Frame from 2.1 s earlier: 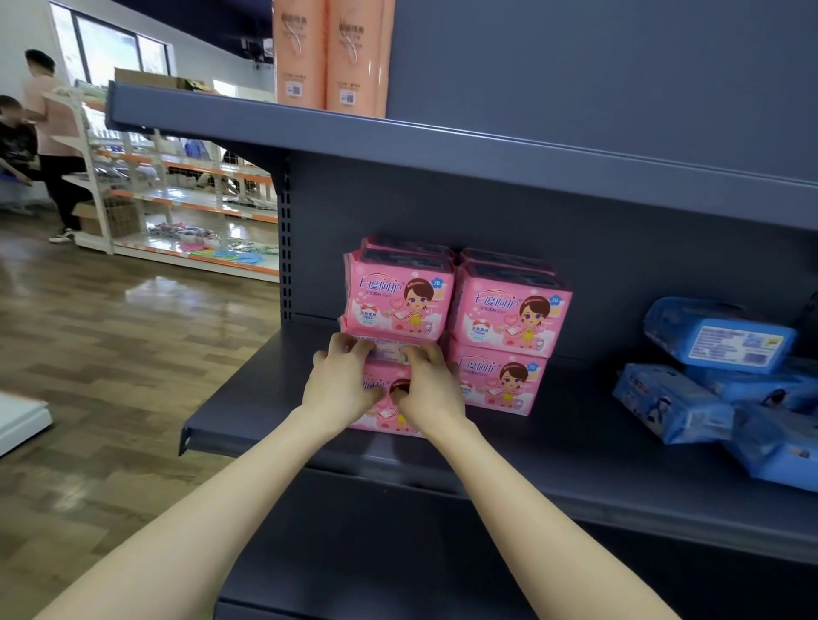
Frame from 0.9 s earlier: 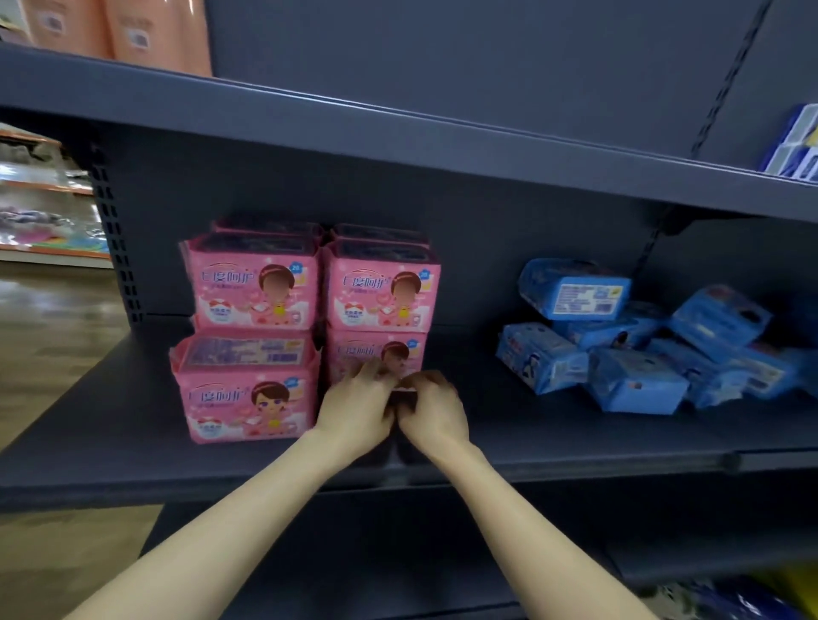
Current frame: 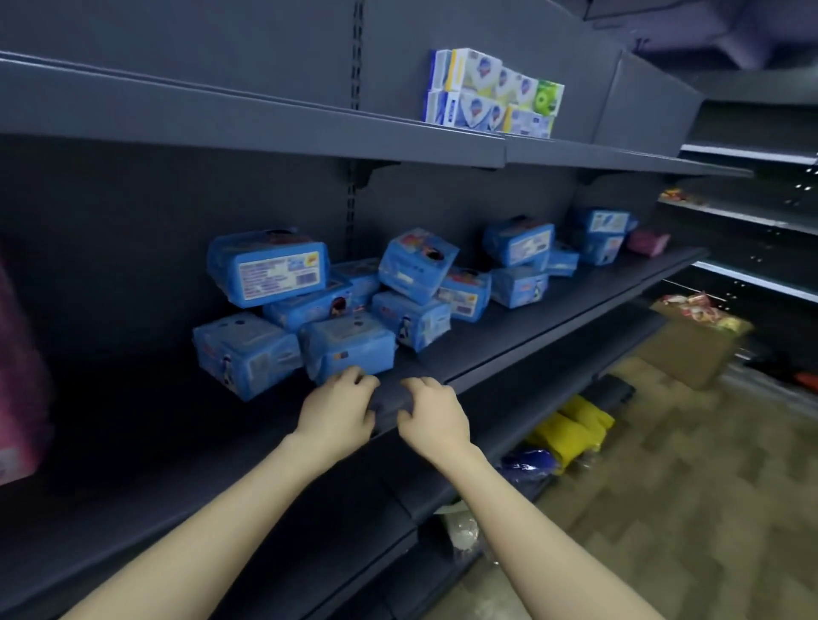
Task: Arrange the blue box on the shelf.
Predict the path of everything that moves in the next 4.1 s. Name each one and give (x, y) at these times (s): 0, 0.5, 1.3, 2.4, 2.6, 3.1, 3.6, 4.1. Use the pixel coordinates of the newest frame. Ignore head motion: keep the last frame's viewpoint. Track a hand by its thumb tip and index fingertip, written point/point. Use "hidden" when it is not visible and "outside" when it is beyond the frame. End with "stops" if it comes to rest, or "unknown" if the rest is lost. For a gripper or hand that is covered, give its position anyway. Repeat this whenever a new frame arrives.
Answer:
left hand: (372, 402)/(378, 378) (530, 391)/(532, 369) (639, 345)/(642, 336) (686, 312)/(685, 303) (697, 310)/(696, 302) (722, 314)/(722, 307) (731, 292)/(732, 287) (717, 282)/(719, 276)
right hand: (408, 405)/(403, 375) (556, 397)/(556, 373) (668, 361)/(672, 352) (702, 319)/(704, 313) (718, 317)/(718, 309) (741, 321)/(740, 316) (747, 298)/(748, 295) (732, 286)/(734, 283)

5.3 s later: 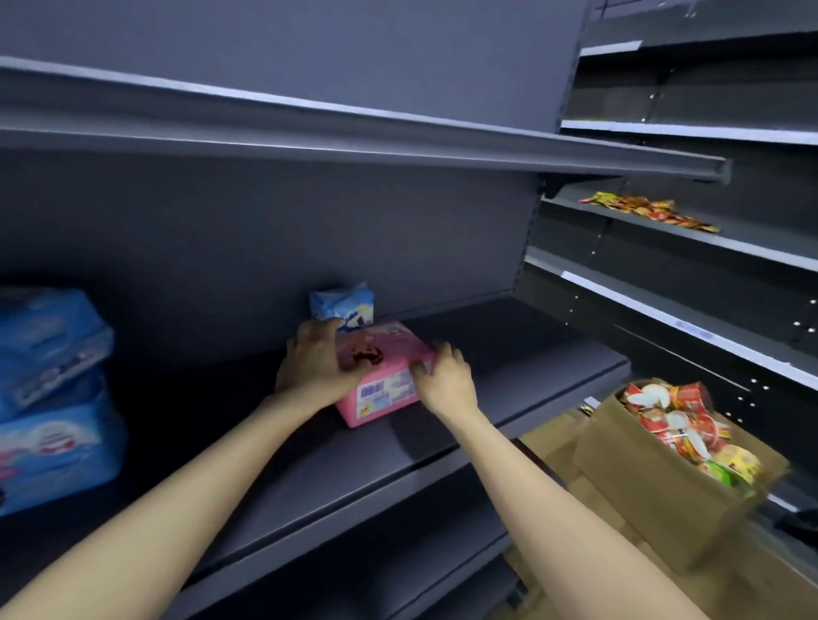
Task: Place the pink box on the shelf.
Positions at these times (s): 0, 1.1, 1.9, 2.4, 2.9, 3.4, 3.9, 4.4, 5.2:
pink sanitary pad pack: (381, 371) (368, 356) (341, 335) (295, 405) (296, 406) (193, 493) outside hidden hidden
left hand: (368, 363)/(337, 320) (347, 352)/(338, 356) (326, 353)/(291, 325) (288, 425)/(273, 356) (288, 421)/(262, 362) (184, 535)/(113, 459) unknown
right hand: (416, 361)/(434, 344) (405, 340)/(419, 333) (348, 369)/(377, 321) (313, 412)/(303, 347) (309, 413)/(314, 357) (213, 516)/(209, 425) outside unknown

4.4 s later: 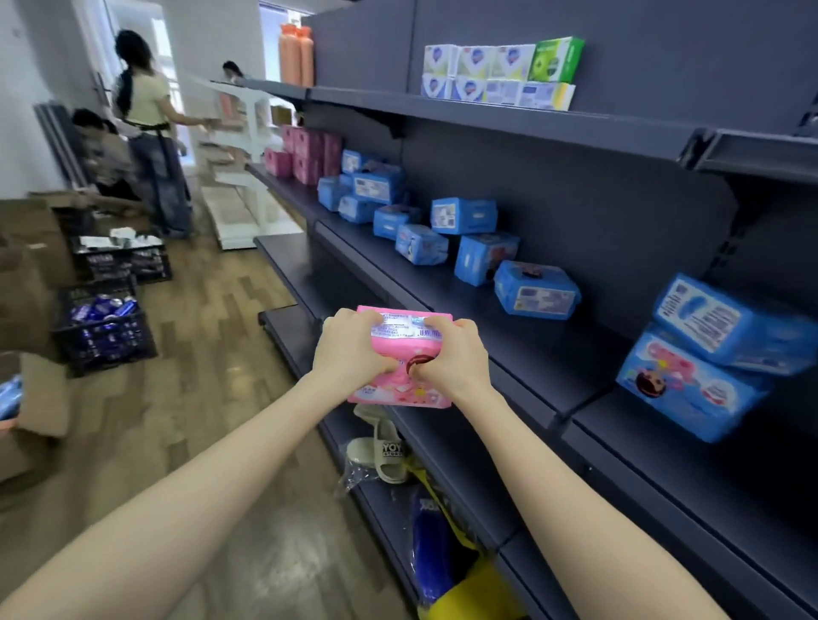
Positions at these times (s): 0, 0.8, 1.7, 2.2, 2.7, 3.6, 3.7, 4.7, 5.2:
pink sanitary pad pack: (403, 357) (288, 355) (252, 273) (255, 265) (257, 238) (236, 207) (234, 203) (271, 183) (296, 187)
left hand: (400, 367)/(378, 316) (291, 351)/(262, 318) (237, 257)/(226, 232) (246, 243)/(240, 228) (256, 217)/(249, 206) (226, 184)/(222, 174) (223, 181)/(219, 171) (255, 164)/(256, 157) (278, 165)/(280, 159)
right hand: (413, 364)/(424, 318) (306, 345)/(303, 309) (254, 257)/(254, 236) (257, 246)/(259, 230) (264, 218)/(263, 205) (234, 188)/(235, 176) (230, 186)/(233, 173) (261, 164)/(268, 157) (282, 168)/(291, 161)

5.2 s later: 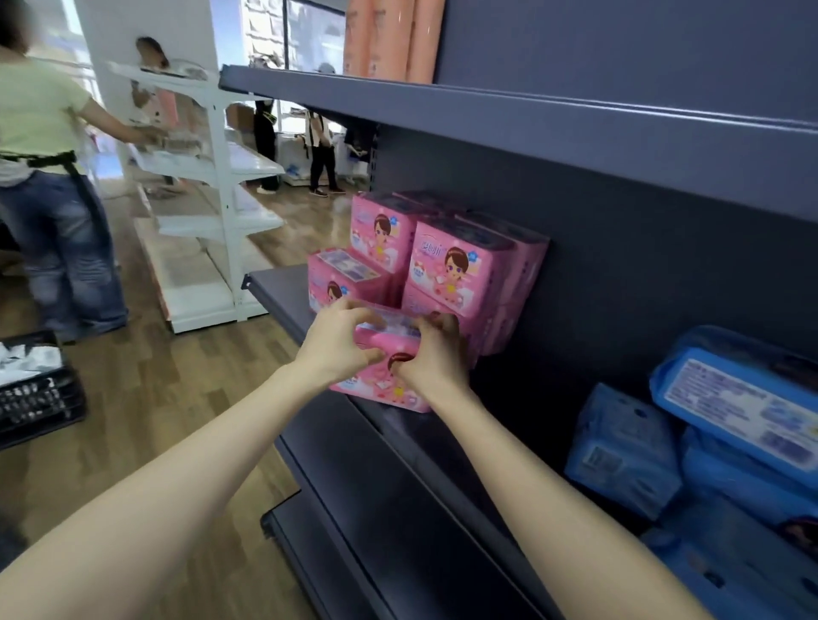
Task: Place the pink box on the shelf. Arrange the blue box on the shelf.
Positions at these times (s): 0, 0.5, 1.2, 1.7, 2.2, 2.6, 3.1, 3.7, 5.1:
pink sanitary pad pack: (386, 355) (408, 347) (428, 348) (430, 348) (416, 345) (416, 345) (416, 345) (416, 345) hidden
blue sanitary pad pack: (624, 449) (624, 449) (624, 449) (624, 449) (624, 449) (624, 449) (625, 451) (634, 459) (793, 554)
blue sanitary pad pack: (735, 562) (735, 562) (735, 562) (735, 562) (735, 562) (735, 562) outside (813, 611) outside
blue sanitary pad pack: (741, 396) (741, 396) (741, 396) (741, 396) (741, 396) (741, 396) (741, 396) (762, 397) outside
blue sanitary pad pack: (754, 486) (754, 486) (754, 486) (754, 486) (754, 486) (754, 486) (754, 486) (775, 490) outside
left hand: (379, 353)/(381, 326) (379, 334)/(390, 308) (382, 323)/(398, 302) (384, 318)/(400, 299) (460, 342)/(490, 324) (537, 403)/(566, 381) (634, 454)/(663, 364) (693, 473)/(686, 375) outside
right hand: (393, 358)/(410, 324) (394, 335)/(424, 310) (394, 334)/(429, 311) (396, 338)/(429, 308) (463, 359)/(482, 339) (555, 419)/(591, 399) (635, 497)/(691, 454) (699, 538)/(729, 486) outside

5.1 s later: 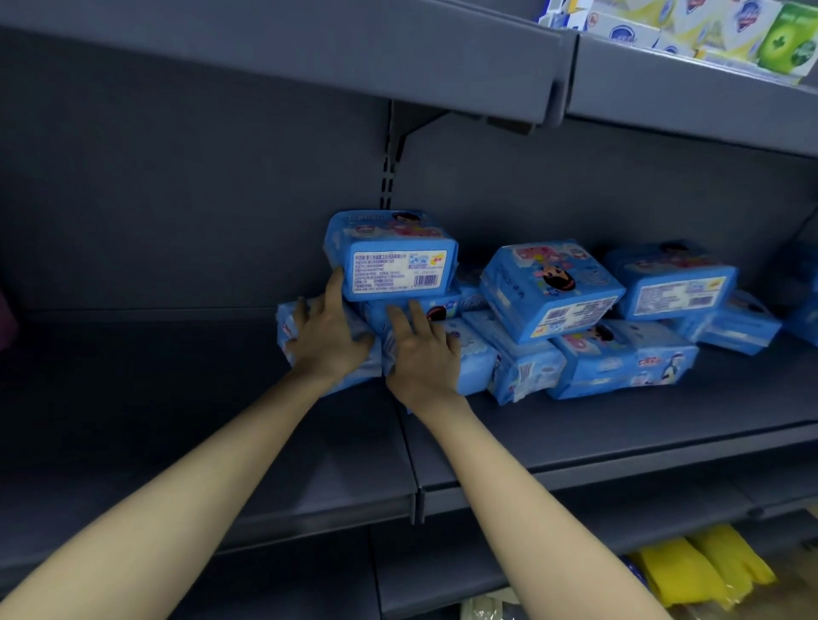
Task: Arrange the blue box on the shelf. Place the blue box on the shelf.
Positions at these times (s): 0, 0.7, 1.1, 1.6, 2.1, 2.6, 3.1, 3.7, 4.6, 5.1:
blue sanitary pad pack: (551, 289) (553, 290) (551, 290) (568, 295) (575, 296) (567, 294) (569, 297) (596, 298) (530, 354) (436, 337)
blue sanitary pad pack: (327, 343) (334, 344) (340, 347) (366, 343) stops
blue sanitary pad pack: (447, 357) (448, 357) (449, 361) (469, 358) stops
blue sanitary pad pack: (391, 253) (395, 253) (400, 255) (423, 255) stops
blue sanitary pad pack: (409, 308) (411, 309) (419, 310) (440, 308) stops
blue sanitary pad pack: (514, 357) (518, 360) (519, 357) (537, 357) stops
blue sanitary pad pack: (589, 360) (594, 366) (590, 364) (613, 363) stops
blue sanitary pad pack: (468, 289) (473, 293) (476, 291) hidden hidden hidden hidden hidden (519, 286) (519, 286)
left hand: (368, 331)/(334, 262) (351, 342)/(325, 276) (359, 355)/(342, 284) (399, 337)/(366, 274) (530, 342)/(518, 281) (555, 341)/(520, 280) (568, 347)/(546, 297) (603, 370)/(582, 303) (512, 327)/(504, 340) (419, 346)/(335, 291)
right hand: (395, 364)/(392, 298) (407, 376)/(411, 320) (422, 379)/(419, 327) (443, 360)/(442, 330) (576, 326)/(574, 299) (615, 328)/(650, 285) (607, 320)/(607, 300) (631, 263)/(646, 277) (551, 310)/(529, 310) (452, 316)/(441, 318)

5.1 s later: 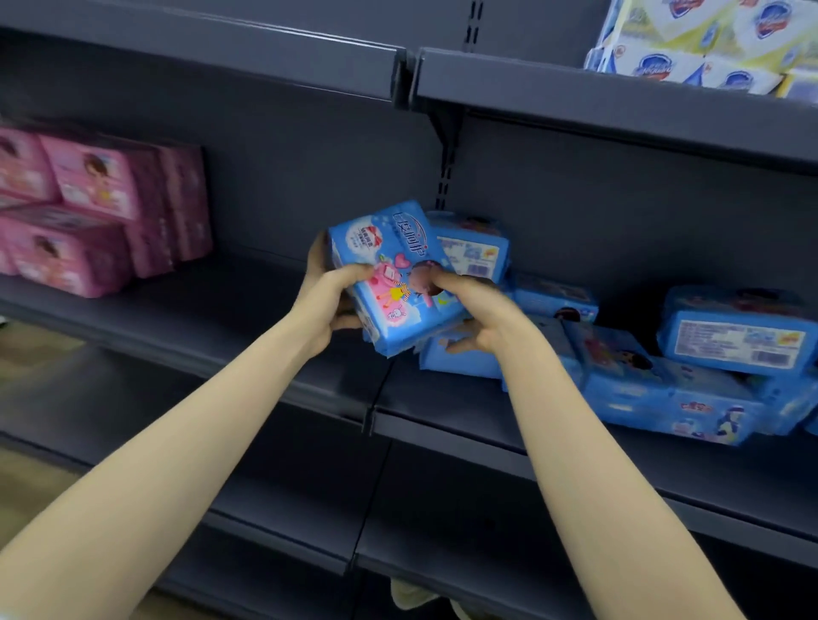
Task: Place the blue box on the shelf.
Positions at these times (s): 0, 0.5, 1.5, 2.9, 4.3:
blue sanitary pad pack: (399, 276) (265, 275) (190, 261) (209, 270) (268, 240)
left hand: (376, 272)/(346, 233) (240, 279)/(204, 256) (169, 268)/(156, 263) (215, 281)/(222, 237) (272, 247)/(281, 215)
right hand: (426, 271)/(433, 283) (288, 286)/(303, 280) (218, 261)/(240, 243) (241, 285)/(261, 256) (285, 254)/(294, 224)

